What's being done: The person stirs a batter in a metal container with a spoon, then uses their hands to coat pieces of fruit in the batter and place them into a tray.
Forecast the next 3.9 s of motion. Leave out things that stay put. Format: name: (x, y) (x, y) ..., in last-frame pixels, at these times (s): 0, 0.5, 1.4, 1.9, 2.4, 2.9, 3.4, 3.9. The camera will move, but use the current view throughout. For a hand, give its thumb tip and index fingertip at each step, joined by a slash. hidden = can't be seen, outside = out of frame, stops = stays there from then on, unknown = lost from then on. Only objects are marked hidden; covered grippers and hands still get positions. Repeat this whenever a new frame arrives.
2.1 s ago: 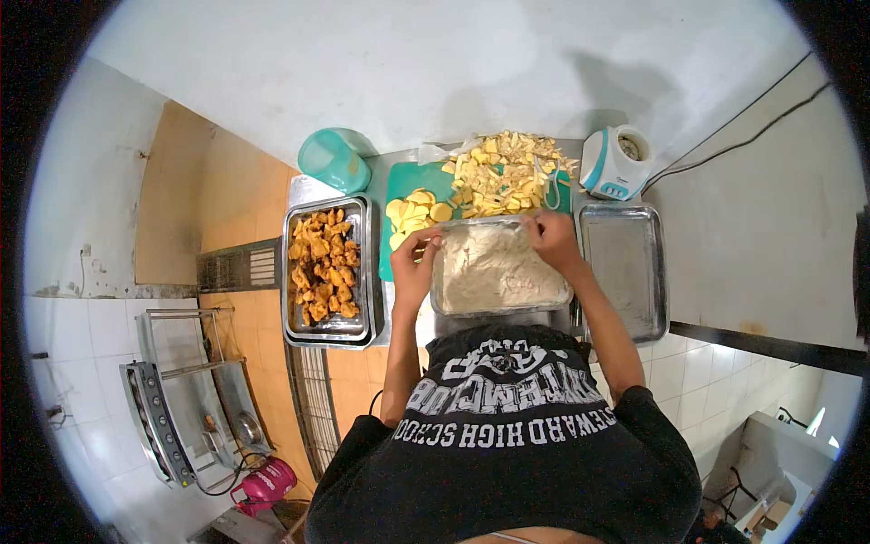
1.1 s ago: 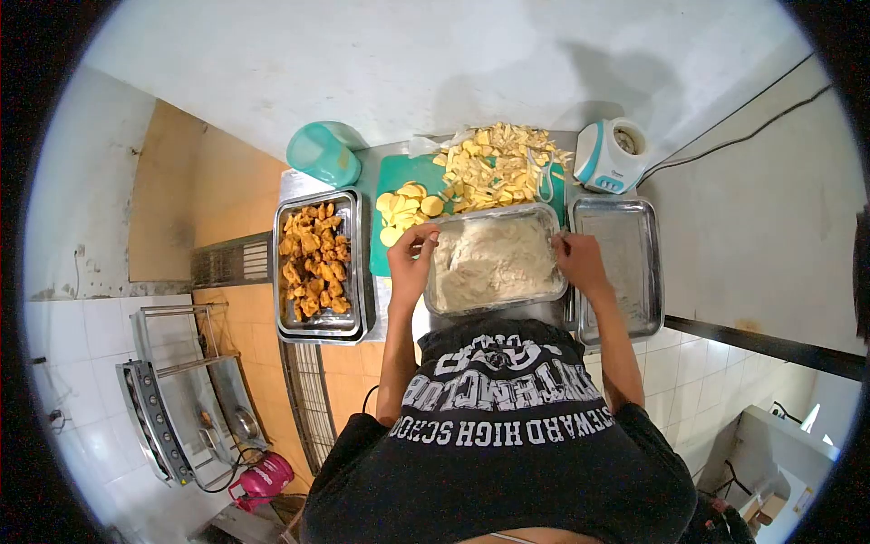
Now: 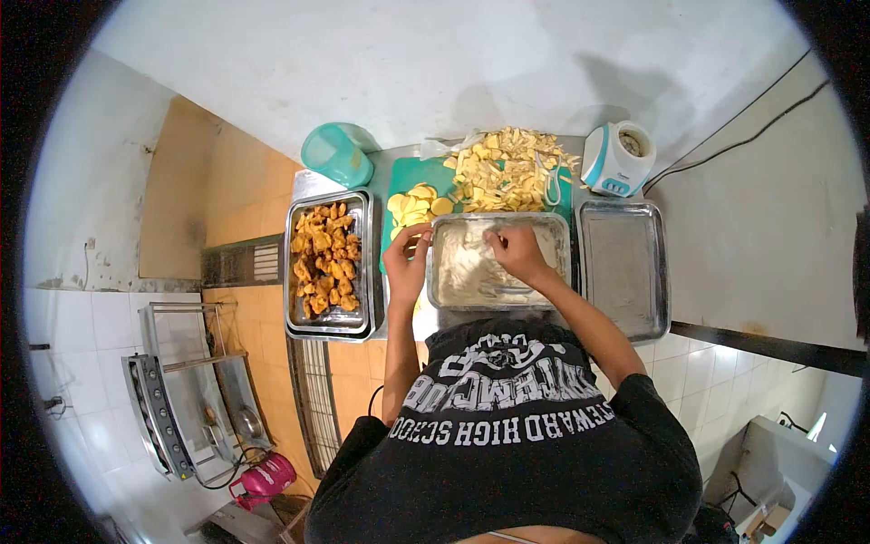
metal spoon: (487, 245) (549, 234) (551, 238) (489, 258) (528, 226) (486, 242) (530, 254) (496, 242)
left hand: (427, 231)/(427, 224) (444, 224)/(448, 220) (439, 231)/(441, 226) (430, 232)/(432, 228) (424, 233)/(425, 227) (434, 230)/(435, 224) (426, 232)/(427, 226) (437, 224)/(439, 218)
right hand: (485, 232)/(500, 243) (558, 226)/(558, 226) (557, 227)/(557, 231) (485, 249)/(490, 255) (526, 220)/(536, 227) (492, 227)/(500, 237) (532, 241)/(536, 248) (502, 233)/(505, 240)

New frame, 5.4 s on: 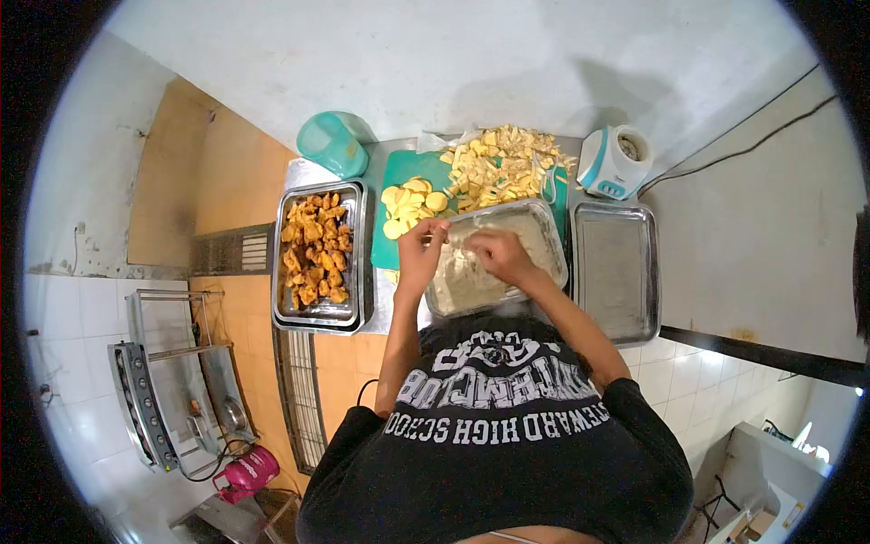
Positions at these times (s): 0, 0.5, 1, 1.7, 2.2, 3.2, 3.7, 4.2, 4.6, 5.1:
metal spoon: (464, 246) (558, 229) (456, 251) (479, 237) (520, 256) (517, 221) (477, 276) (557, 253) (479, 256) (482, 253)
left hand: (445, 222)/(446, 221) (441, 235)/(444, 231) (406, 242)/(400, 227) (418, 245)/(418, 230) stops
right hand: (475, 239)/(478, 237) (562, 224)/(561, 225) (459, 244)/(468, 249) (490, 230)/(487, 229) (531, 255)/(526, 254) (530, 213)/(528, 217) (490, 274)/(482, 271) (564, 244)/(564, 248) (478, 243)/(483, 253) (484, 249)/(486, 248)

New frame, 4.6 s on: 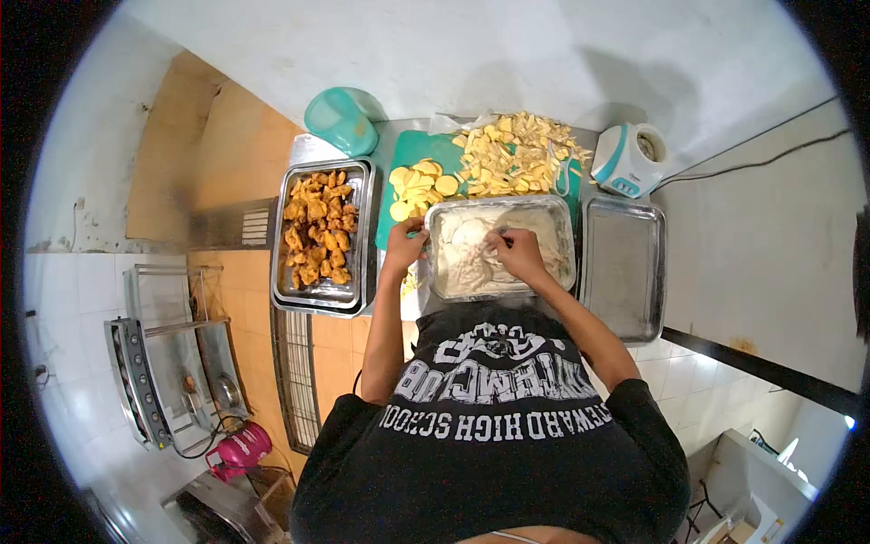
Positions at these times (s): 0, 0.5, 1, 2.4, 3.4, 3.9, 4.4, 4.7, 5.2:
metal spoon: (488, 245) (491, 242) (508, 213) (487, 254) (481, 260) (554, 232) (486, 238) (483, 226) (545, 223)
right hand: (488, 231)/(492, 242) (494, 238)/(496, 237) (520, 206)/(516, 206) (488, 238)/(492, 245) (497, 257)/(494, 254) (559, 225)/(557, 224) (510, 240)/(506, 238) (496, 228)/(491, 227) (549, 220)/(548, 220)

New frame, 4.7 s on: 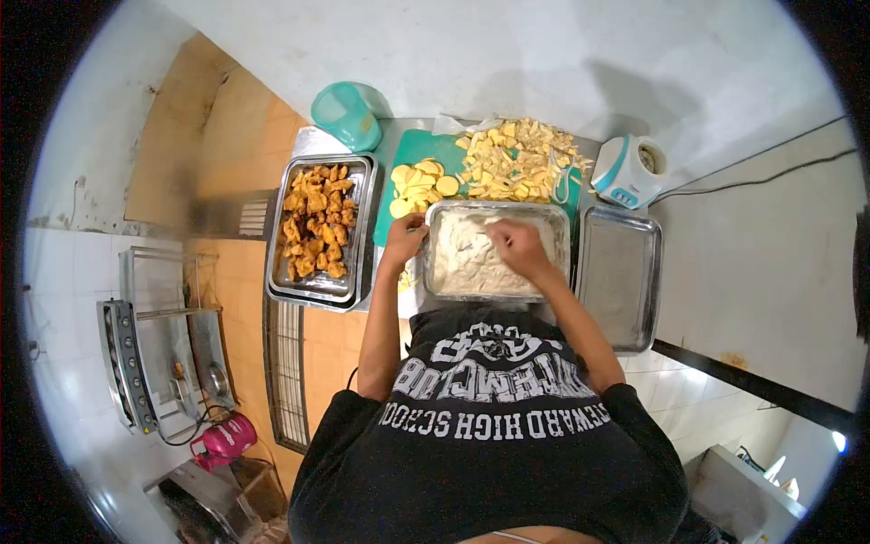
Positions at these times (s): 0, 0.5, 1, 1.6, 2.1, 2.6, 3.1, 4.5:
metal spoon: (481, 227) (543, 229) (537, 220) (512, 251) (525, 245) (497, 255) (537, 224) (488, 241)
right hand: (495, 230)/(490, 229) (547, 225)/(546, 225) (545, 219)/(545, 220) (517, 244)/(517, 243) (534, 238)/(532, 237) (496, 243)/(503, 248) (533, 215)/(538, 215) (496, 239)/(499, 238)

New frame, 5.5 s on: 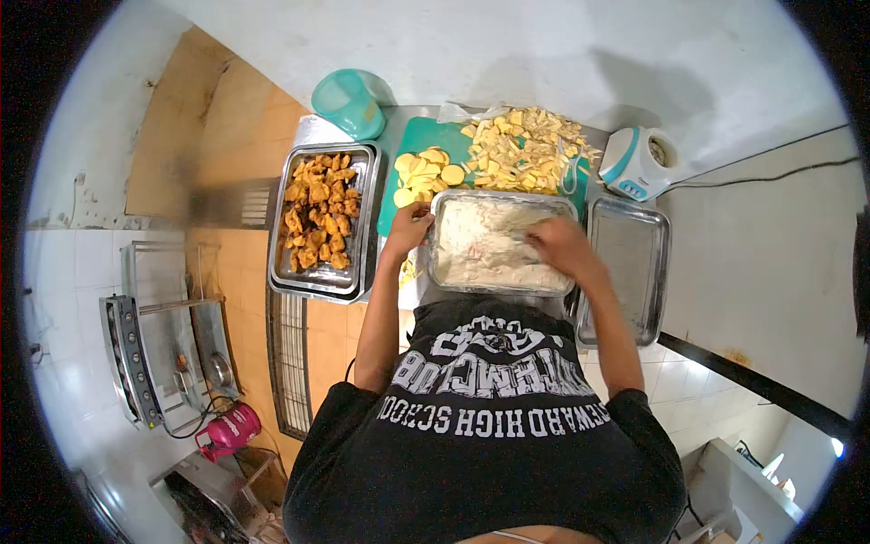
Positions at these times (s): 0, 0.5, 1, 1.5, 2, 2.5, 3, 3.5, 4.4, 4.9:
metal spoon: (519, 237) (488, 216) (563, 227) (514, 263) (474, 227) (570, 247) (482, 232) (543, 243) (576, 270) (590, 277)
left hand: (434, 211)/(432, 205) (434, 213)/(433, 205) (433, 212)/(434, 205) (432, 212)/(430, 204) (432, 213)/(430, 205) (431, 213)/(431, 206) (431, 213)/(429, 207) (431, 213)/(430, 207) (430, 212)/(431, 208) (427, 207)/(417, 191)
right hand: (531, 238)/(535, 235) (493, 226)/(494, 224) (566, 227)/(569, 226) (520, 263)/(521, 260) (488, 233)/(491, 230) (578, 249)/(581, 245) (483, 228)/(486, 225) (556, 247)/(561, 236) (576, 271)/(591, 257) (553, 245)/(549, 264)

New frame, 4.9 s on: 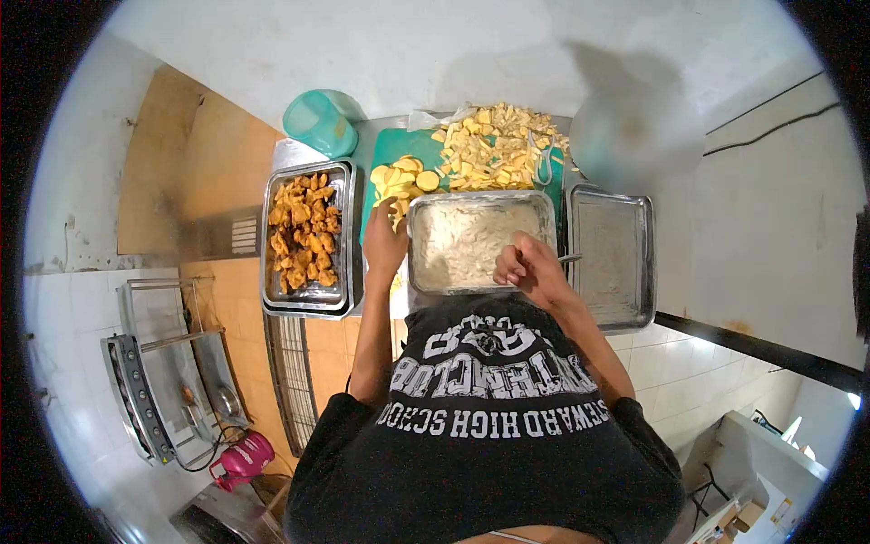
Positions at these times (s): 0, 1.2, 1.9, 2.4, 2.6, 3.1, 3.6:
left hand: (405, 215)/(393, 200) (482, 162)/(495, 136) (461, 170)/(469, 151) (535, 178)/(540, 156) (530, 184)/(541, 165) (494, 180)/(495, 162) (484, 261)/(507, 230)
right hand: (528, 235)/(527, 255) (546, 156)/(540, 157) (625, 171)/(626, 168) (591, 183)/(561, 171) (568, 181)/(538, 172) (499, 212)/(492, 161) (609, 142)/(587, 103)

